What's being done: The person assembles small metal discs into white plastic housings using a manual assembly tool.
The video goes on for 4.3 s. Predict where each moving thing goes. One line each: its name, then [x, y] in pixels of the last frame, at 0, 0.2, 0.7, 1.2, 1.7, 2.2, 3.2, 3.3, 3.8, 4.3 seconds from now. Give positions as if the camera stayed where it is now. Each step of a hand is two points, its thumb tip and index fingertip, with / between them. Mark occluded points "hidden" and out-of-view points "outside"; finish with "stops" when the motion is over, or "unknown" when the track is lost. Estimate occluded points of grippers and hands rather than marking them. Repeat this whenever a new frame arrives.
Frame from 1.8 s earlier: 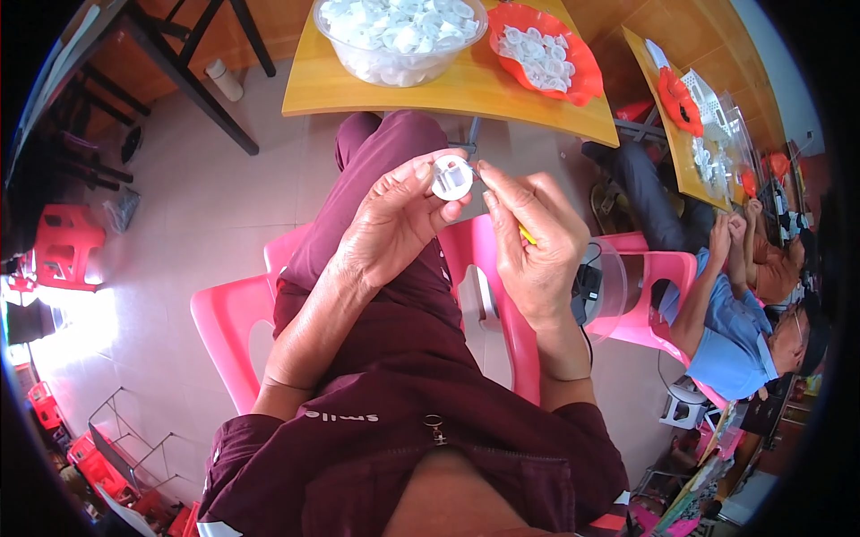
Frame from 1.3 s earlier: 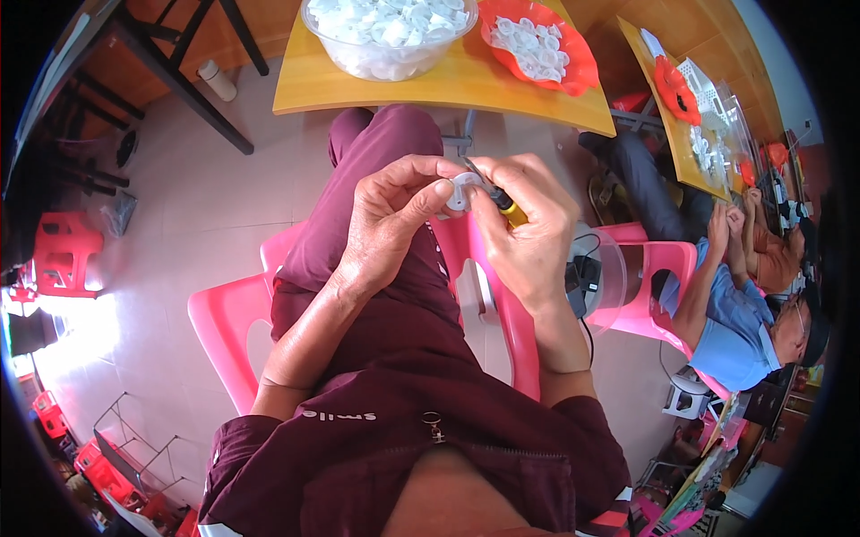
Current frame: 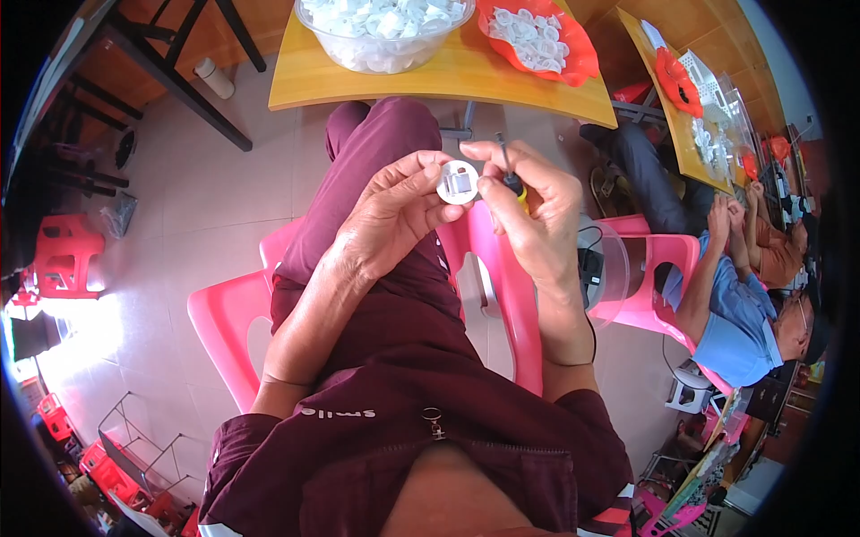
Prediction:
round white plastic housing: [458, 181] [459, 180] [499, 91] hidden hidden hidden hidden hidden hidden hidden
yellow and black hand tool: [513, 183] [530, 166] [465, 183] [457, 160] [452, 158] [452, 159] [493, 191] [504, 192] [517, 193] [508, 183]
left hand: [429, 160]/[452, 158] [428, 159]/[453, 157] [475, 71]/[494, 74] outside outside outside [447, 142]/[447, 136] [443, 140]/[452, 134] [440, 153]/[465, 141] [434, 149]/[456, 119]
right hand: [486, 186]/[471, 152] [500, 165]/[489, 133] [452, 138]/[444, 147] [437, 146]/[429, 142] [432, 150]/[424, 147] [430, 153]/[424, 148] [457, 179]/[471, 128] [457, 182]/[477, 128] [455, 197]/[476, 131] [495, 172]/[492, 135]

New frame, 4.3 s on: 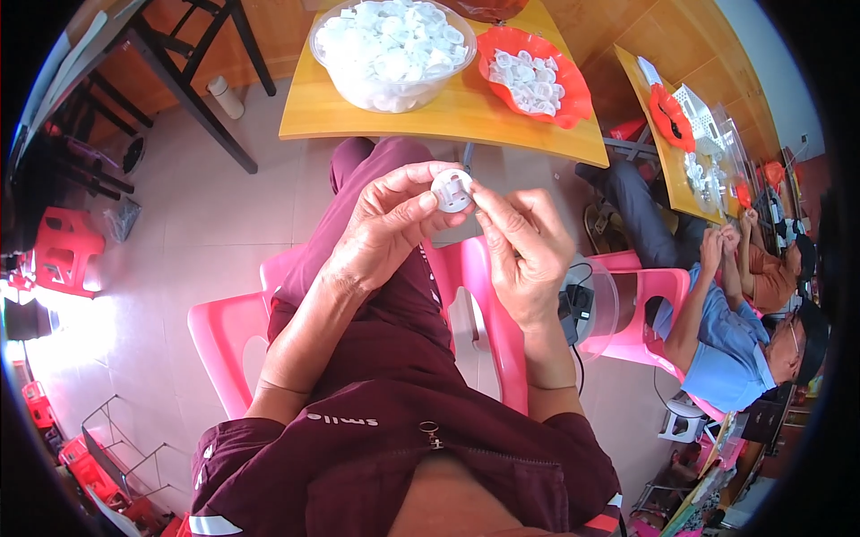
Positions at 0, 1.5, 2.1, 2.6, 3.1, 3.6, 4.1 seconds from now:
left hand: [429, 192]/[450, 165] [445, 204]/[453, 167] [444, 204]/[449, 164] [440, 200]/[448, 165] [441, 196]/[446, 162] [439, 196]/[455, 165] [446, 210]/[453, 169]

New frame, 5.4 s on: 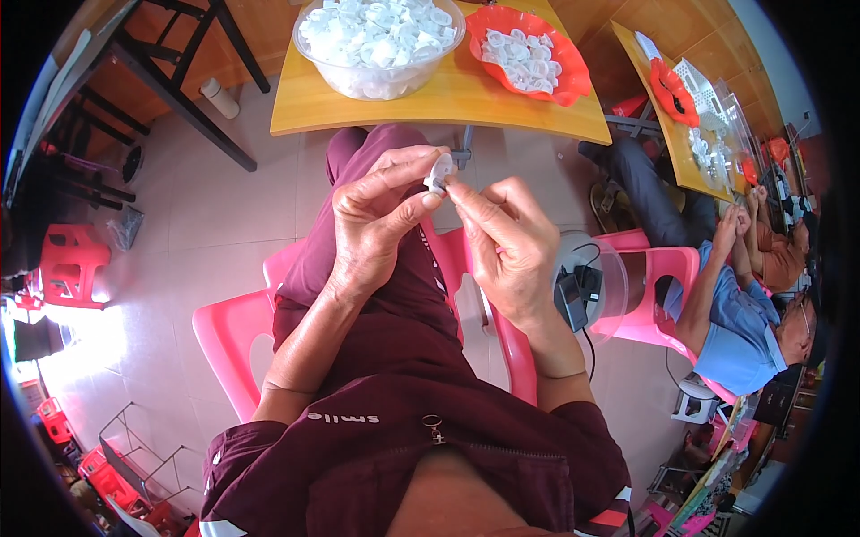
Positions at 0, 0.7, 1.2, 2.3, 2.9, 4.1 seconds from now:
left hand: [438, 204]/[437, 159] [427, 189]/[436, 151] [429, 191]/[438, 154] stops

